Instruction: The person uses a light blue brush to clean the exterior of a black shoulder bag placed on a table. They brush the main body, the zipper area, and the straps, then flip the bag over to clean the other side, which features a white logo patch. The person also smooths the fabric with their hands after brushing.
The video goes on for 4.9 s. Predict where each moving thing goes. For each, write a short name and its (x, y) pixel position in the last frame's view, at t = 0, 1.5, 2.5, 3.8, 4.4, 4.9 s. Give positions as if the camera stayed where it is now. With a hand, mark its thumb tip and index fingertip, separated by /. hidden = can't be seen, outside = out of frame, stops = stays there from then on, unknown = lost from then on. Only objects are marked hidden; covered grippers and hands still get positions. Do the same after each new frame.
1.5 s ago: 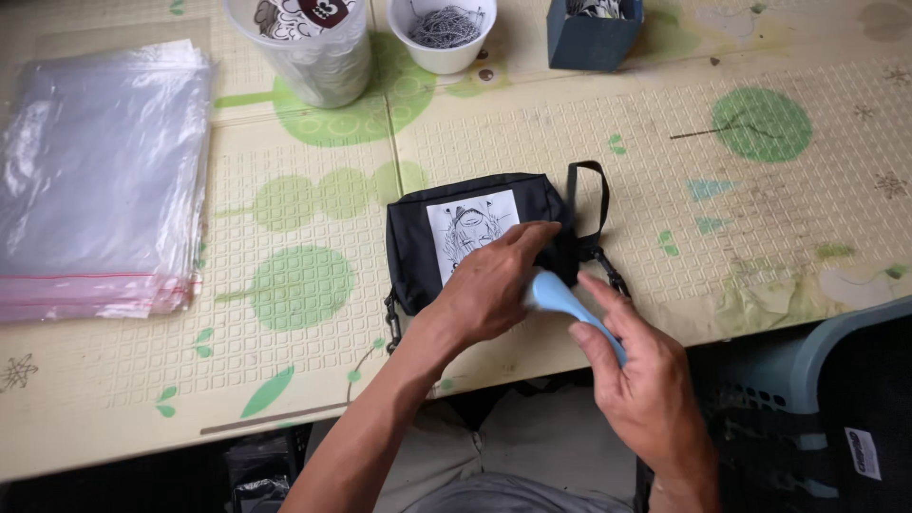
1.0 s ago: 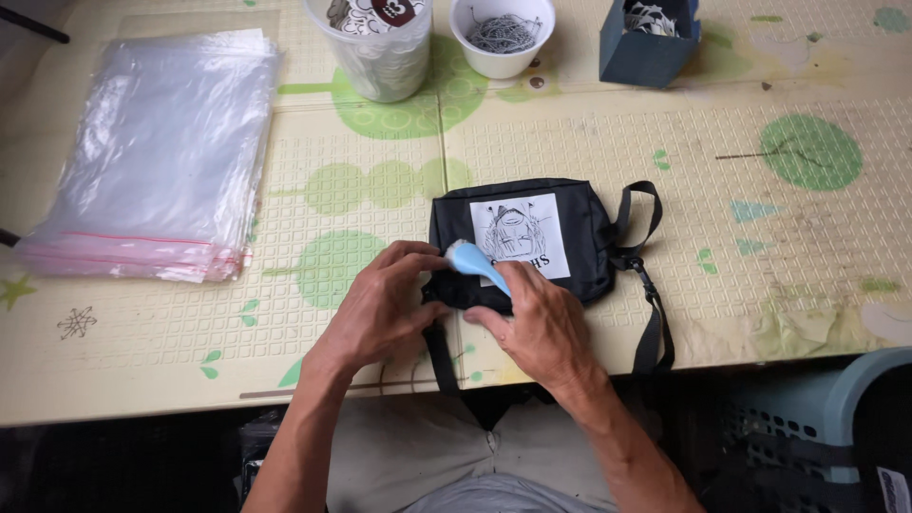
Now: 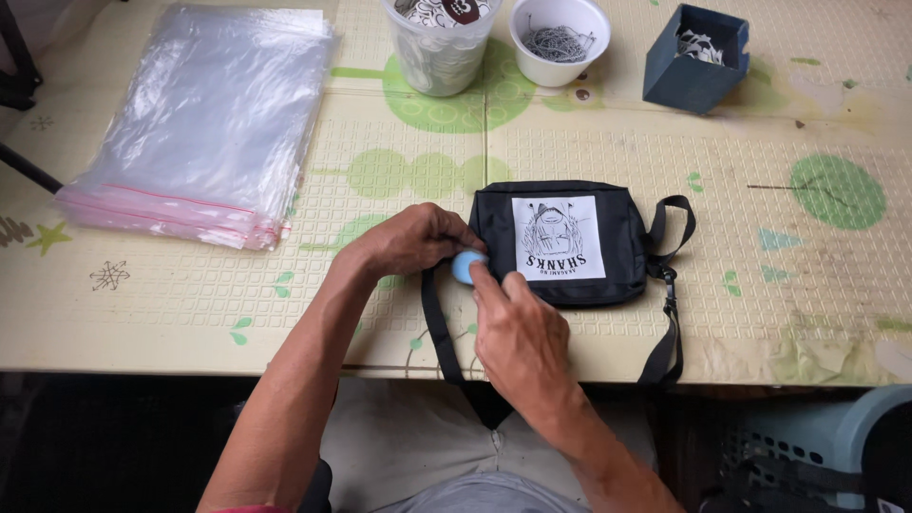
black shoulder bag with white logo patch: (557, 242) (559, 242) (565, 238) (562, 238) (556, 214) (553, 205)
light blue brush: (472, 272) (547, 317) (523, 294) (663, 299) (772, 235) (804, 242)
left hand: (461, 254)/(484, 252) (444, 256)/(483, 258) (530, 250)/(493, 263) (534, 249)/(501, 263) (527, 232)/(507, 239) (516, 225)/(511, 227)
right hand: (479, 295)/(471, 265) (553, 349)/(553, 310) (521, 322)/(523, 299) (675, 329)/(675, 306) (763, 253)/(774, 236) (801, 266)/(804, 248)

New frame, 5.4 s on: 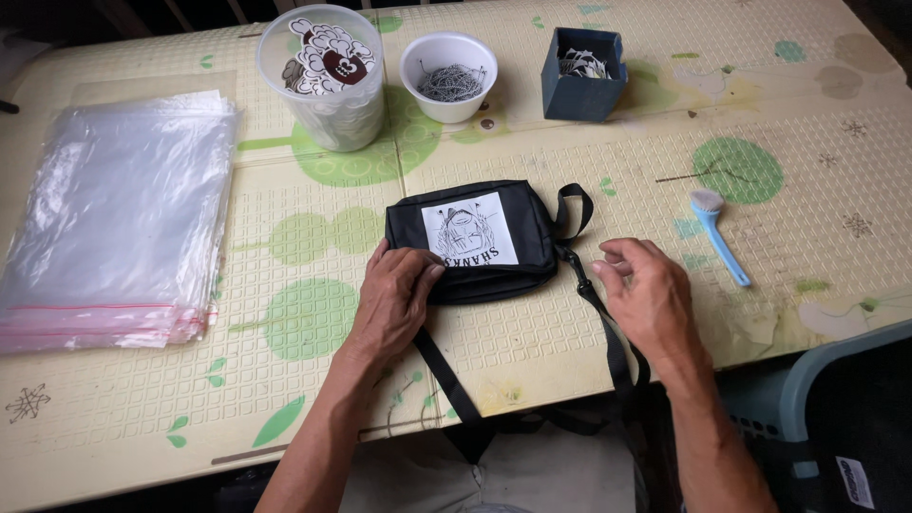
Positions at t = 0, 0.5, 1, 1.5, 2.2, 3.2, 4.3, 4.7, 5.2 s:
left hand: (443, 268)/(438, 276) (435, 256)/(436, 274) (440, 262)/(441, 274) (407, 241)/(438, 261) (380, 292)/(386, 266) (377, 279)/(386, 256) (375, 283)/(385, 252) (378, 283)/(388, 256) (377, 286)/(396, 263)
right hand: (595, 267)/(604, 252) (540, 306)/(549, 296) (532, 303)/(546, 286) (484, 287)/(487, 285) (419, 281)/(422, 269) (388, 279)/(388, 282) (386, 282)/(386, 292) (402, 291)/(394, 301) (466, 312)/(471, 318)

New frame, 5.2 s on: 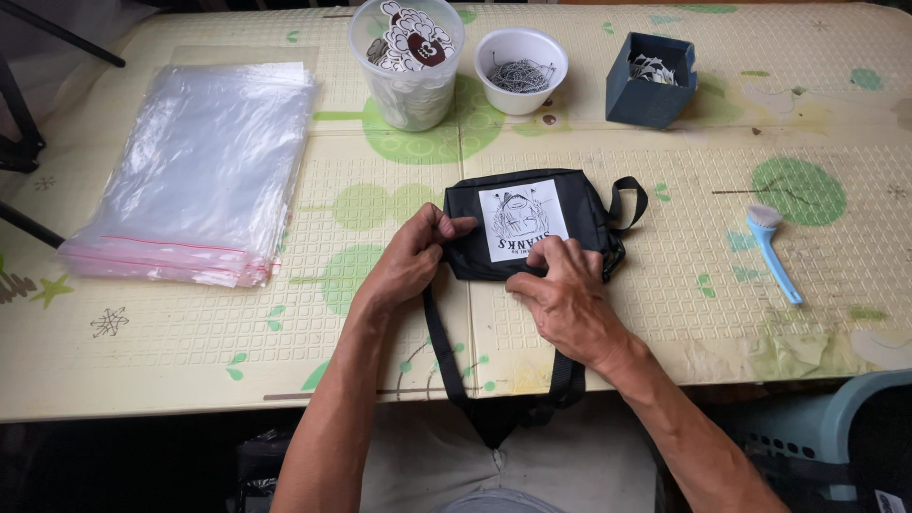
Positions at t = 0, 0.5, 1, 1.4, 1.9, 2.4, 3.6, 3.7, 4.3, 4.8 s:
left hand: (433, 256)/(455, 234) (543, 281)/(541, 259) (539, 249)/(526, 248) (540, 254)/(528, 252) (564, 283)/(546, 245) (544, 258)/(539, 233) (549, 256)/(538, 225) (545, 257)/(536, 224) (543, 252)/(537, 223) (548, 249)/(539, 230)
right hand: (515, 289)/(520, 295) (588, 309)/(570, 285) (563, 261)/(559, 267) (585, 245)/(591, 207) (582, 235)/(596, 212) (579, 268)/(593, 216) (603, 250)/(596, 220) (588, 252)/(591, 219) (599, 243)/(596, 218) (595, 250)/(598, 217)

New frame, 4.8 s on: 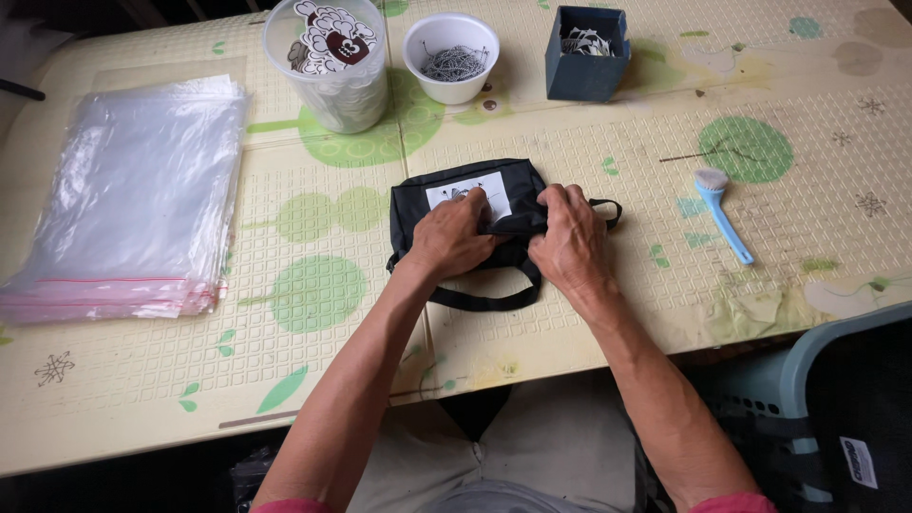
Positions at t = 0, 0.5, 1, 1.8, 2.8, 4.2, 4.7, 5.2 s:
left hand: (494, 240)/(484, 221) (485, 240)/(481, 218) (489, 248)/(487, 223) (495, 240)/(496, 233) (514, 259)/(507, 234) (520, 234)/(526, 190) (521, 242)/(526, 192) (521, 253)/(526, 193)
right hand: (543, 235)/(542, 201) (510, 250)/(538, 204) (540, 245)/(559, 199) (458, 313)/(492, 277) (551, 244)/(534, 185) (545, 248)/(555, 197) (546, 260)/(548, 195) (515, 264)/(516, 262)

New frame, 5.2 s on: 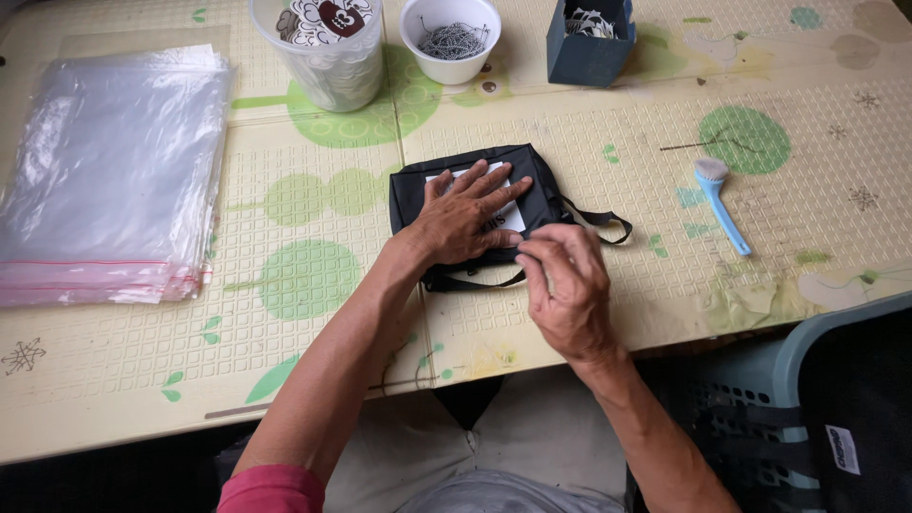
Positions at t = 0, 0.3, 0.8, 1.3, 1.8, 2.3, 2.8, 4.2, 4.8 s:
left hand: (523, 241)/(528, 179) (521, 239)/(527, 181) (521, 235)/(527, 180) (520, 231)/(527, 180) (525, 267)/(518, 241) (500, 271)/(513, 244) (504, 261)/(507, 243) (505, 268)/(511, 251) (498, 236)/(502, 173)
right hand: (518, 252)/(519, 250) (464, 274)/(485, 271) (468, 269)/(482, 268) (518, 263)/(531, 266) (545, 256)/(558, 253) (557, 245)/(555, 247) (542, 248)/(543, 251) (552, 227)/(561, 210) (507, 210)/(502, 166)

